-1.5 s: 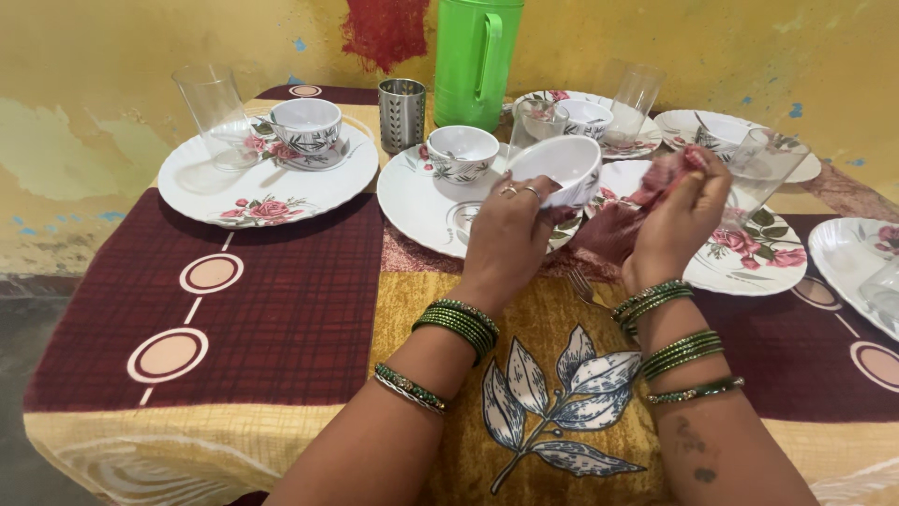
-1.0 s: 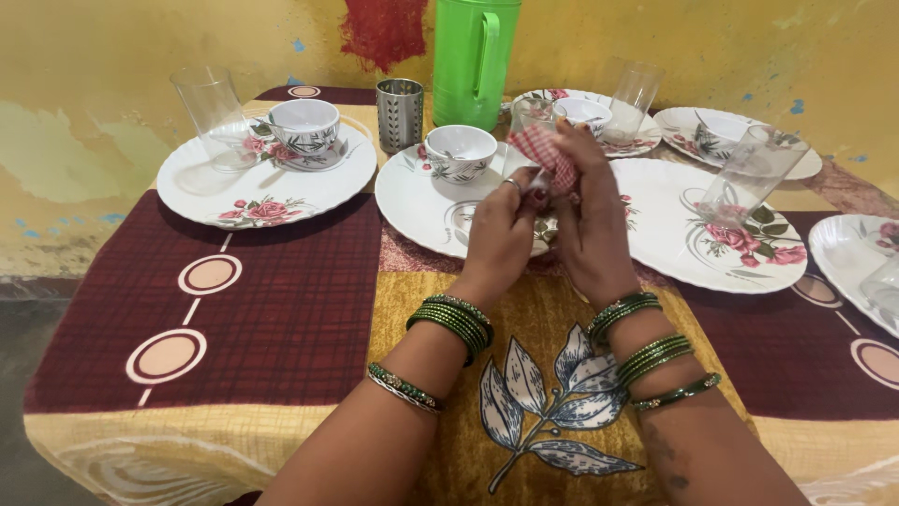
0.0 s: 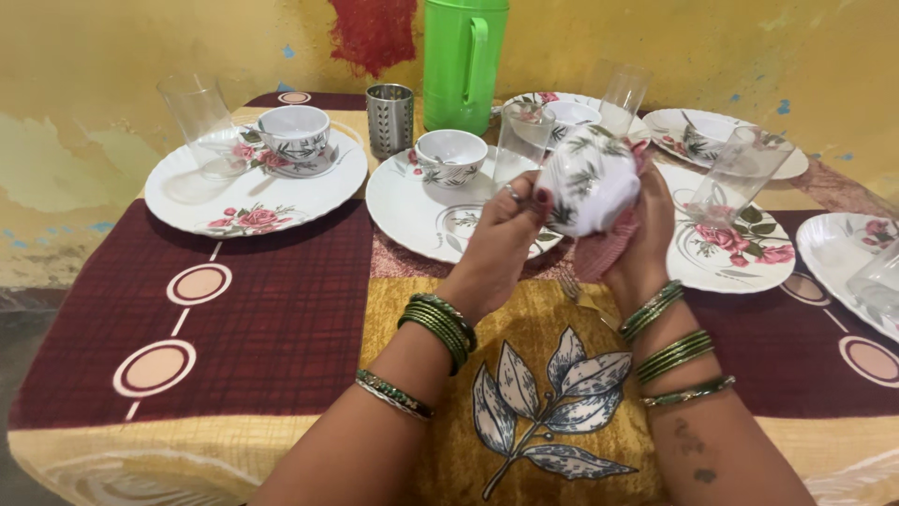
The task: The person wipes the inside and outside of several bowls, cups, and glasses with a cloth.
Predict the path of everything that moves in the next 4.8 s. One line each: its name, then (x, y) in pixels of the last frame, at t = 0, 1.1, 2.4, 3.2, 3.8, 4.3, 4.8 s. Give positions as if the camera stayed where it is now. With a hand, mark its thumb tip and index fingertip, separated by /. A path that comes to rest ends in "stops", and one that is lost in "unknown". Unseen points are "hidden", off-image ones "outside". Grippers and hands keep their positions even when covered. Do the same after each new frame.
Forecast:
white bowl with leaf pattern: (590, 180) (548, 180) (658, 210) stops
red checked cloth: (611, 236) (611, 223) (655, 231) (594, 296) (602, 290) (590, 274) (601, 265)
steel fork: (587, 305) (587, 305) (615, 333) (579, 302) (552, 279) (535, 321) (535, 311)
left hand: (550, 199)/(560, 179) (508, 203)/(511, 168) (563, 306)/(564, 287) (568, 272)/(574, 236) (551, 229)/(562, 245) (580, 305)/(583, 310) (572, 293)/(577, 306)
right hand: (641, 162)/(622, 148) (624, 180)/(605, 175) (673, 246)/(659, 211) (589, 327)/(592, 305) (615, 289)/(630, 279) (592, 307)/(593, 284) (600, 308)/(595, 285)

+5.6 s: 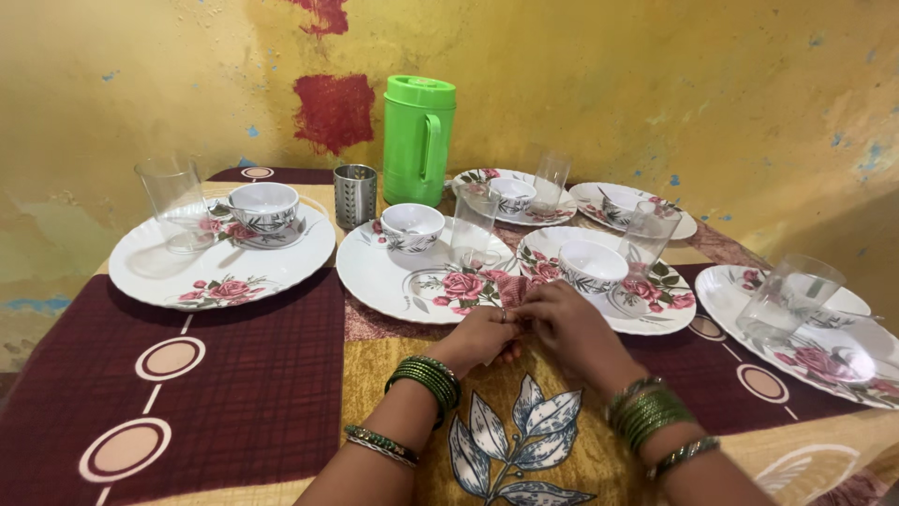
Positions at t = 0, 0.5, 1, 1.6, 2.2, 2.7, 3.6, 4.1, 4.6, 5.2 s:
red checked cloth: (514, 292) (515, 304) (612, 356) (561, 335) (515, 316) (522, 318) (567, 283) (515, 304) (521, 299) (491, 325)
steel fork: hidden hidden (508, 347) (513, 342) hidden hidden (542, 348) (526, 342) (511, 337) (497, 293)
left hand: (516, 329)/(519, 343) (519, 328)/(499, 332) outside/(760, 462) (610, 429)/(668, 409) (520, 353)/(508, 340) (515, 353)/(497, 357) (500, 357)/(509, 333) (502, 358)/(499, 358) (490, 342)/(483, 332) (497, 355)/(479, 307)
right hand: (531, 324)/(519, 309) (525, 336)/(512, 324) (522, 342)/(509, 328) (529, 346)/(516, 319) (537, 334)/(517, 312) (537, 334)/(521, 322) (571, 308)/(564, 298) (537, 328)/(524, 316) (546, 321)/(535, 307) (528, 354)/(506, 338)

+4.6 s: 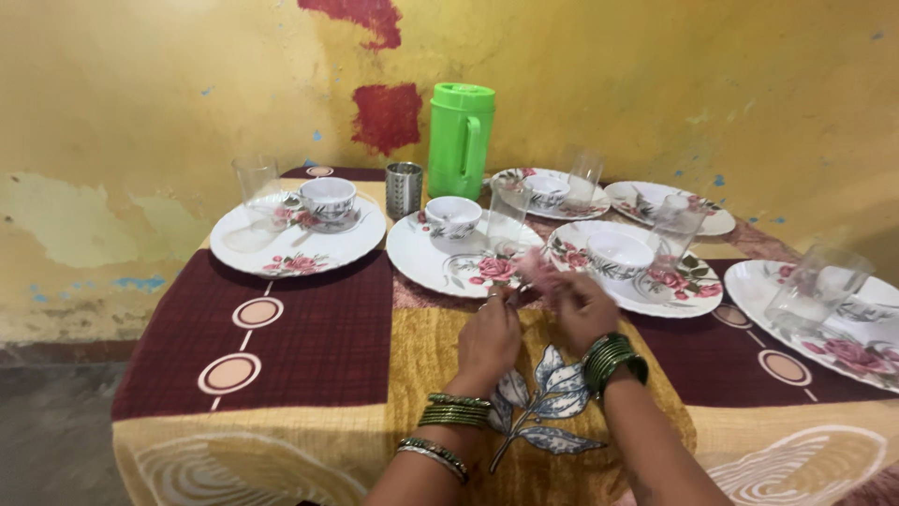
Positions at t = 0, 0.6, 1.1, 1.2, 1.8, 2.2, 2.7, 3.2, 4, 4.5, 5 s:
white bowl with leaf pattern: (620, 257) (620, 257) (620, 257) (620, 257) (620, 257) (620, 257) (609, 242) (599, 240) (587, 239) stops
red checked cloth: (538, 273) (510, 293) (503, 313) (503, 312) (600, 305) (616, 294) (599, 287) (593, 278) (666, 231) (684, 245) (609, 269)
steel fork: (517, 290) (506, 256) (465, 276) (460, 276) (610, 256) (597, 257) hidden hidden (565, 229) stops
clear drinking glass: (674, 235) (674, 235) (674, 235) (674, 235) (674, 235) (674, 235) (674, 235) (674, 235) (664, 228) (679, 239) (573, 290)
left hand: (509, 306)/(504, 300) (515, 319)/(501, 278) (476, 288)/(466, 286) (475, 290)/(462, 285) (507, 295)/(505, 287) (509, 298)/(512, 295) (508, 305)/(515, 297) (513, 304)/(517, 298) (515, 306)/(518, 302) (518, 304)/(520, 301) (504, 279)/(515, 287)
right hand: (560, 292)/(550, 280) (542, 319)/(523, 305) (506, 333)/(507, 311) (503, 336)/(506, 306) (615, 269)/(612, 277) (636, 256)/(625, 258) (636, 241)/(611, 251) (614, 221)/(592, 241) (665, 223)/(697, 183) (693, 232)/(691, 232) (614, 236)/(602, 243)

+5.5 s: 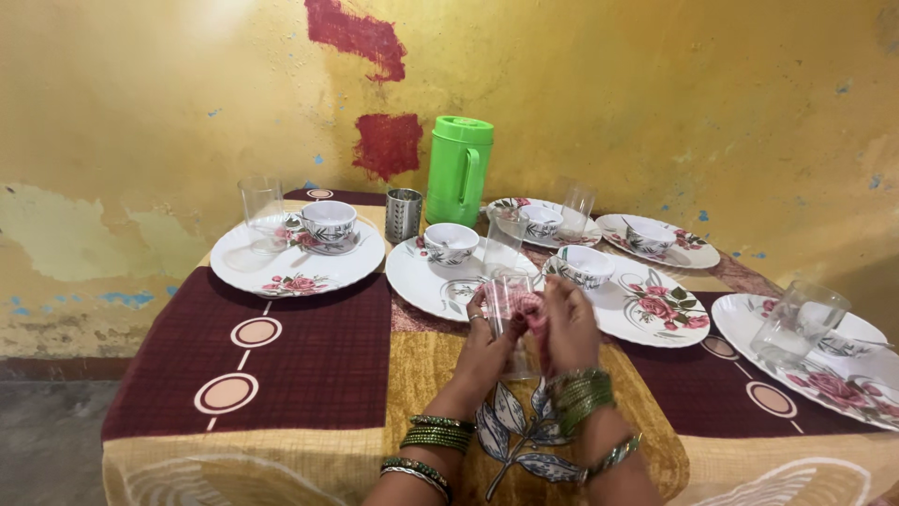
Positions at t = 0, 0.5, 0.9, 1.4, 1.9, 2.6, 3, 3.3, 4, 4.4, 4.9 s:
red checked cloth: (531, 312) (516, 304) (516, 297) (522, 300) (553, 303) (504, 303) (560, 300) (517, 300) (554, 316) (531, 303) (533, 307)
clear drinking glass: (514, 326) (508, 319) (506, 315) (508, 328) (513, 340) (504, 332) (520, 339) (510, 339) (519, 340) stops
left hand: (517, 315)/(478, 290) (490, 299)/(503, 294) (506, 309)/(490, 286) (507, 313)/(503, 294) (521, 330)/(511, 311) (509, 315)/(525, 308) (502, 314)/(521, 305) (510, 317)/(520, 314) (529, 334)/(524, 314) (528, 331)/(534, 324) (514, 314)/(535, 312)
right hand: (550, 290)/(545, 284) (524, 323)/(538, 278) (515, 328)/(536, 285) (533, 320)/(530, 294) (545, 322)/(537, 308) (518, 339)/(514, 297) (553, 324)/(558, 297) (523, 334)/(528, 288) (558, 330)/(555, 305) (547, 337)/(559, 295) (534, 338)/(543, 297)

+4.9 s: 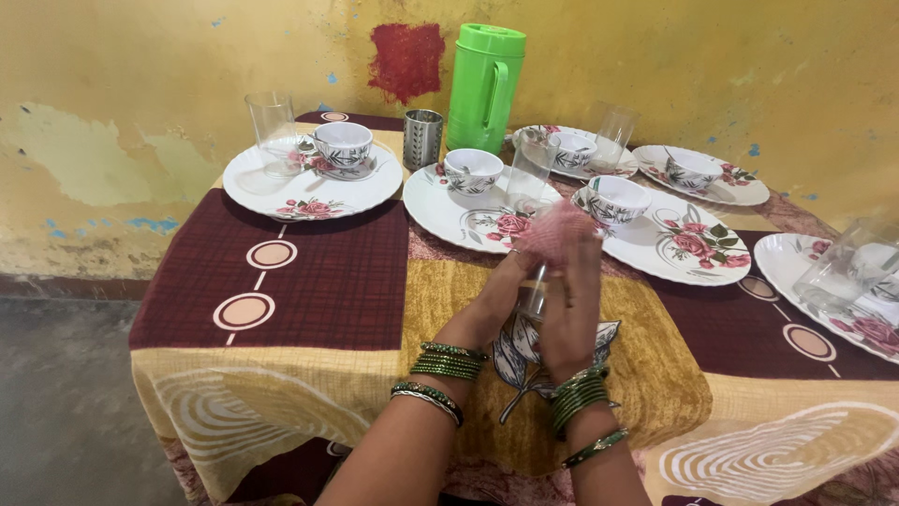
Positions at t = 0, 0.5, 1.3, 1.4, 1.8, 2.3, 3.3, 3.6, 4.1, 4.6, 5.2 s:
red checked cloth: (558, 233) (581, 241) (533, 260) (560, 260) (542, 250) (507, 289) (555, 245) (527, 271) (558, 241) (533, 302) (556, 263)
clear drinking glass: (538, 277) (543, 269) (526, 263) (530, 263) (541, 284) (530, 254) (532, 276) (526, 268) (537, 273) (523, 274) (537, 288)
left hand: (536, 241)/(558, 242) (553, 261)/(553, 256) (524, 230)/(535, 245) (531, 238)/(536, 249) (529, 243)/(546, 235) (507, 220)/(551, 238) (517, 232)/(546, 244) (506, 226)/(538, 236) (531, 241)/(527, 232) (504, 234)/(524, 230) (527, 240)/(545, 236)
right hand: (557, 266)/(570, 222) (579, 267)/(587, 233) (551, 296)/(545, 269) (566, 278)/(561, 257) (569, 285)/(558, 257) (537, 318)/(526, 294) (573, 260)/(569, 248) (546, 299)/(542, 286) (566, 238)/(566, 224) (555, 313)/(550, 288) (573, 278)/(570, 254)

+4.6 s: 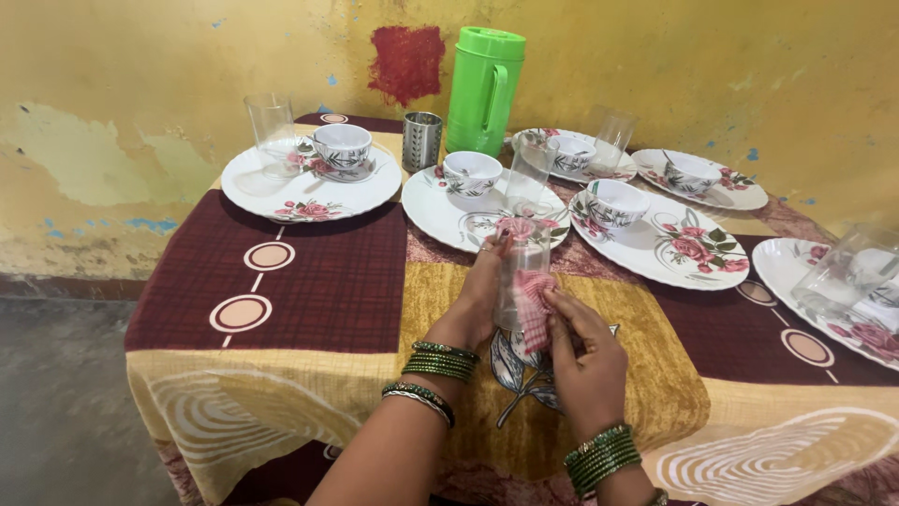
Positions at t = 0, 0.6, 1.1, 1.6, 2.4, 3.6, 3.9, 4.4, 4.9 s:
red checked cloth: (532, 306) (556, 268) (523, 303) (560, 310) (500, 350) (498, 298) (506, 285) (537, 333) (547, 357)
clear drinking glass: (523, 278) (537, 293) (509, 268) (514, 282) (486, 292) (495, 307) (504, 302) (507, 307) (477, 282)
left hand: (504, 239)/(524, 235) (527, 244)/(546, 241) (479, 219)/(508, 234) (495, 239)/(503, 266) (438, 263)/(466, 267) (480, 279)/(487, 248) (470, 272)/(504, 260) (460, 265)/(508, 272) (423, 262)/(468, 259)
right hand: (554, 318)/(549, 293) (572, 283)/(570, 260) (541, 328)/(539, 298) (552, 321)/(567, 306) (512, 356)/(516, 340) (512, 309)/(516, 271) (513, 293)/(516, 252) (541, 273)/(518, 255) (565, 315)/(546, 296)

